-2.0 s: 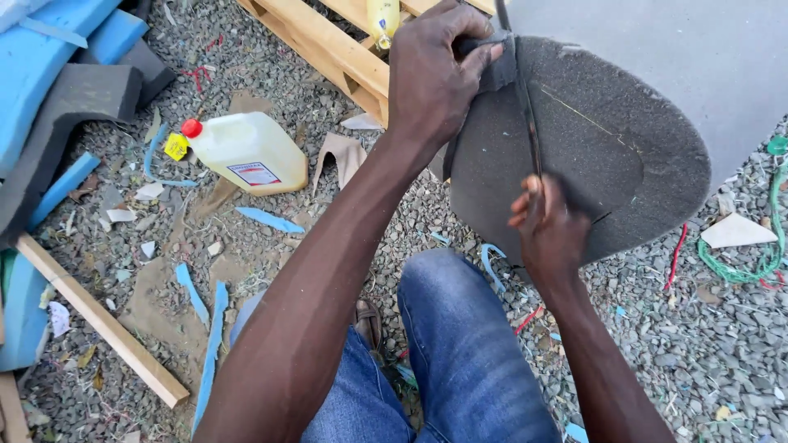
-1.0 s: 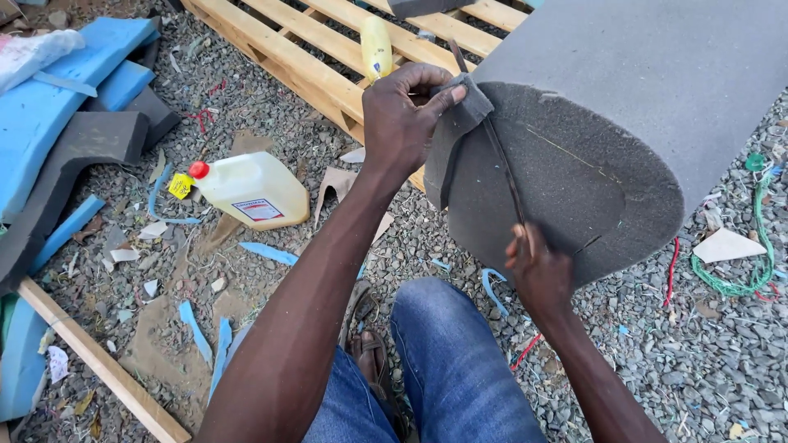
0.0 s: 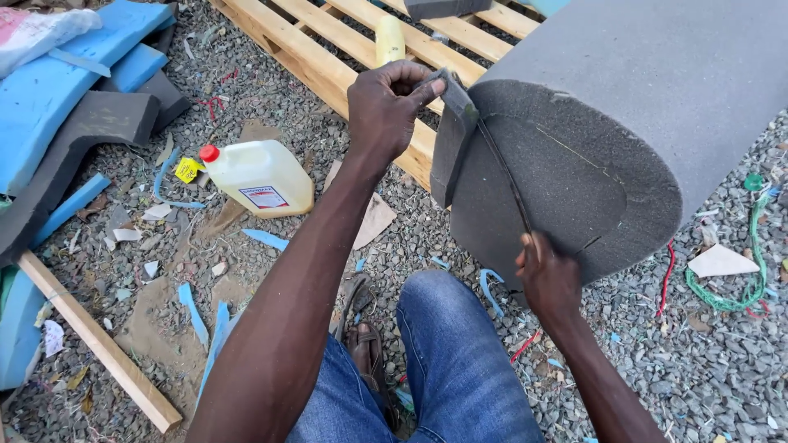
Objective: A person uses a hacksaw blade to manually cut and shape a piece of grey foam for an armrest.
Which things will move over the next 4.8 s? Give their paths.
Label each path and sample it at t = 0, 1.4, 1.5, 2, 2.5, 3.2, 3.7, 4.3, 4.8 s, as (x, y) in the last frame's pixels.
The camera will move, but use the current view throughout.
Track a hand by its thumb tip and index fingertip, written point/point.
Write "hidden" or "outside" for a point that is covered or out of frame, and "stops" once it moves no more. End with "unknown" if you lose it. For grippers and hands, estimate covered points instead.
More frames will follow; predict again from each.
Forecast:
hacksaw blade: (497, 155) (484, 150) (486, 158) (486, 168) (480, 172) (470, 168) (472, 177) (463, 175) (467, 185)
long grey foam strip: (453, 133) (451, 128) (449, 129) (446, 130) (435, 132) (423, 133) (416, 131) (413, 128) (403, 130)
left hand: (447, 84)/(440, 90) (436, 120)/(436, 119) (434, 121)/(430, 120) (433, 123)/(429, 121) (417, 125)/(410, 126) (400, 129)/(399, 129) (397, 131)/(391, 129) (395, 128)/(390, 126) (385, 125)/(380, 128)
right hand: (527, 235)/(520, 244) (517, 215)/(518, 217) (523, 229)/(521, 237) (527, 239)/(528, 243) (522, 242)/(522, 240) (505, 226)/(510, 225) (508, 232)/(510, 236) (489, 212)/(491, 220) (491, 229)/(497, 231)

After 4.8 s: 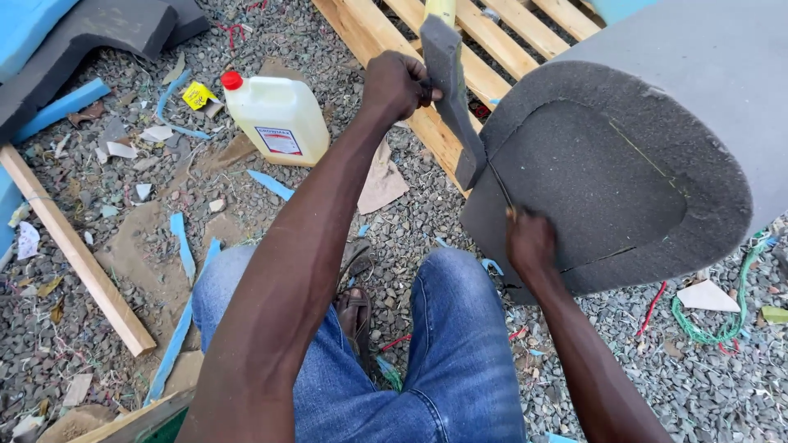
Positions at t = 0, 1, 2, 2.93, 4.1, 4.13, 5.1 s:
hacksaw blade: (494, 172) (490, 189) (481, 195) (484, 233) hidden hidden outside
long grey foam strip: (452, 98) (433, 105) (424, 99) (380, 110) (431, 138) stops
left hand: (433, 89)/(430, 91) (402, 94)/(408, 94) (391, 85)/(398, 84) (389, 84)/(312, 16) (398, 85)/(408, 69) (399, 100)/(402, 60) (492, 150)/(489, 151)
right hand: (508, 221)/(513, 224) (505, 225)/(505, 234) (497, 230)/(498, 239) (503, 267)/(500, 267) unknown

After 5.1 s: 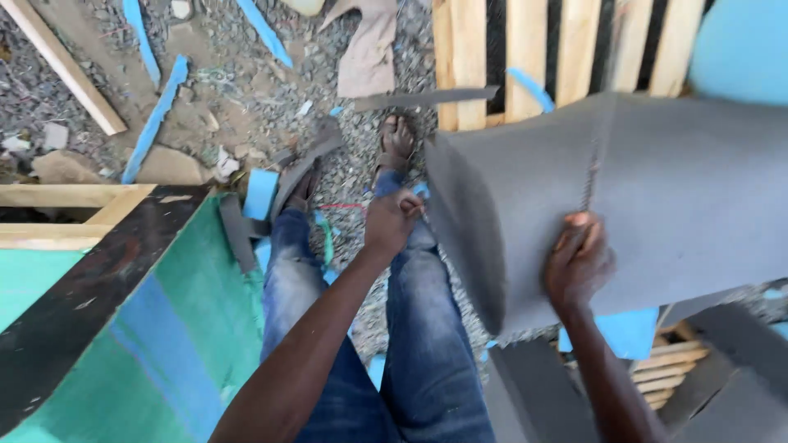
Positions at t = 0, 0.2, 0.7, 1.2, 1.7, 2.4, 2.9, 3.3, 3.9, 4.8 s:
hacksaw blade: (603, 117) (517, 150) (449, 153) (454, 166) (465, 201) (475, 234) (475, 249) (486, 269) (474, 294) (430, 148)
small grey foam scrap: hidden hidden hidden hidden (492, 191) (484, 186) (493, 202) (485, 207) (475, 186) (351, 196)
left hand: (421, 206)/(419, 205) (455, 186)/(448, 187) (477, 178)/(475, 182) (478, 187)/(480, 193) (470, 193)/(474, 198) (456, 179)/(450, 194) (467, 199)/(461, 212) (464, 199)/(454, 222) (442, 183)/(438, 205) (476, 150)/(478, 154)
right hand: (585, 218)/(564, 225) (542, 225)/(527, 220) (494, 211)/(489, 198) (497, 226)/(502, 230) (505, 266)/(512, 277) (516, 285)/(529, 294) (522, 298)/(540, 312) (529, 318)/(550, 333) (529, 357)/(557, 377) (474, 162)/(471, 159)

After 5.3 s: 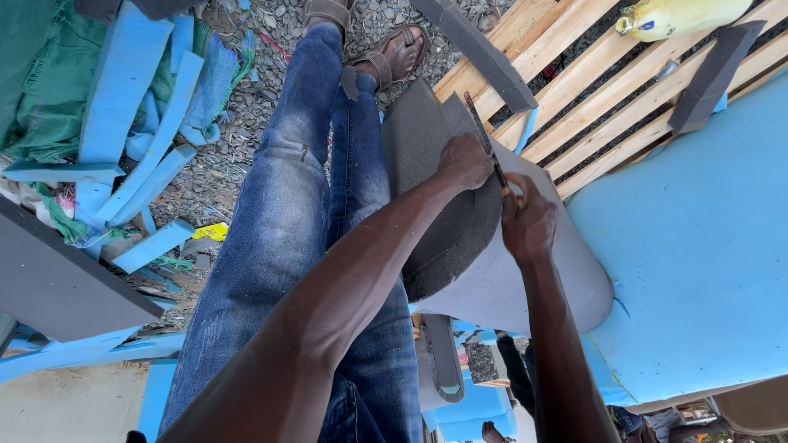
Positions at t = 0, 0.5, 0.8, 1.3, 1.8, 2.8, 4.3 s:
hacksaw blade: (485, 141) (494, 166) (491, 157) (486, 192) (467, 208) (655, 287) (588, 320)
left hand: (488, 158)/(482, 169) (472, 159)/(467, 169) (488, 158)/(478, 165) (473, 157)/(465, 162) (442, 114)/(435, 125) (431, 151)/(427, 116) (510, 349)/(531, 331)
right hand: (510, 192)/(502, 179) (512, 208)/(505, 199) (517, 206)/(508, 193) (509, 243)/(502, 230) (490, 252)/(485, 243) (560, 311)/(559, 310) (557, 346)/(549, 339)

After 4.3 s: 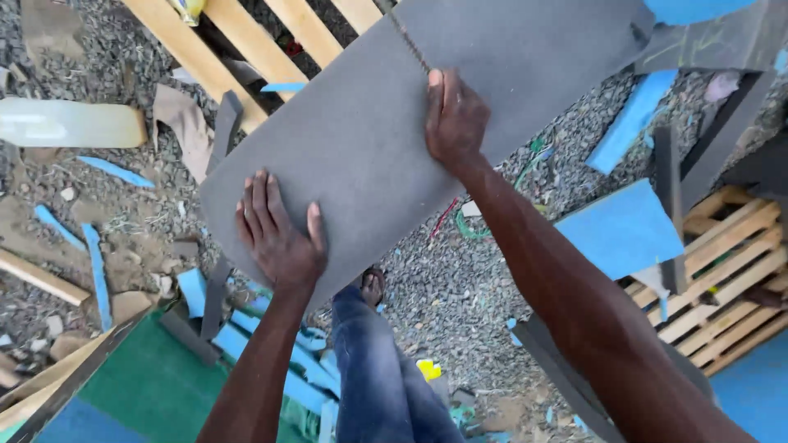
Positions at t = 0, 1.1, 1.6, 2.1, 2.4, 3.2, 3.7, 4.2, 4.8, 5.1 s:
hacksaw blade: (400, 27) (374, 16) (496, 97) (465, 67) stops
left hand: (314, 211)/(271, 184) (303, 198)/(259, 168) (304, 189)/(266, 161) (309, 89)/(283, 79) (357, 52)/(345, 54) (360, 66)/(362, 72) (372, 102)/(371, 110) (371, 94)/(368, 99) (355, 76)/(359, 84) (347, 81)/(355, 91)
right hand: (434, 87)/(435, 96) (430, 77)/(434, 92) (592, 43)/(591, 59) outside (353, 26)/(357, 38) (354, 48)/(367, 63) (343, 32)/(339, 54) (353, 66)/(368, 77) (355, 2)/(365, 9) outside

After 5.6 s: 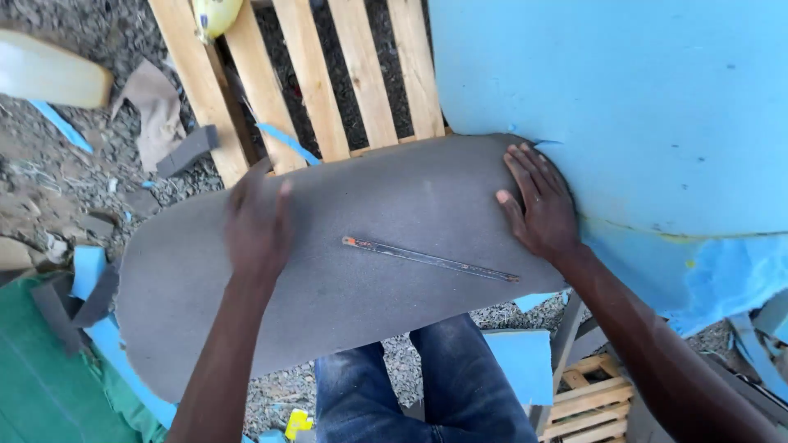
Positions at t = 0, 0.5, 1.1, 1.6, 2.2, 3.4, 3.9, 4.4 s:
left hand: (288, 178)/(278, 162) (262, 246)/(251, 227) (261, 254)/(253, 235) (242, 243)/(225, 227) (182, 332)/(109, 313) unknown
right hand: (495, 188)/(500, 153) (523, 215)/(534, 176) (530, 254)/(546, 228) (322, 346)/(322, 313) (219, 362)/(211, 331) unknown

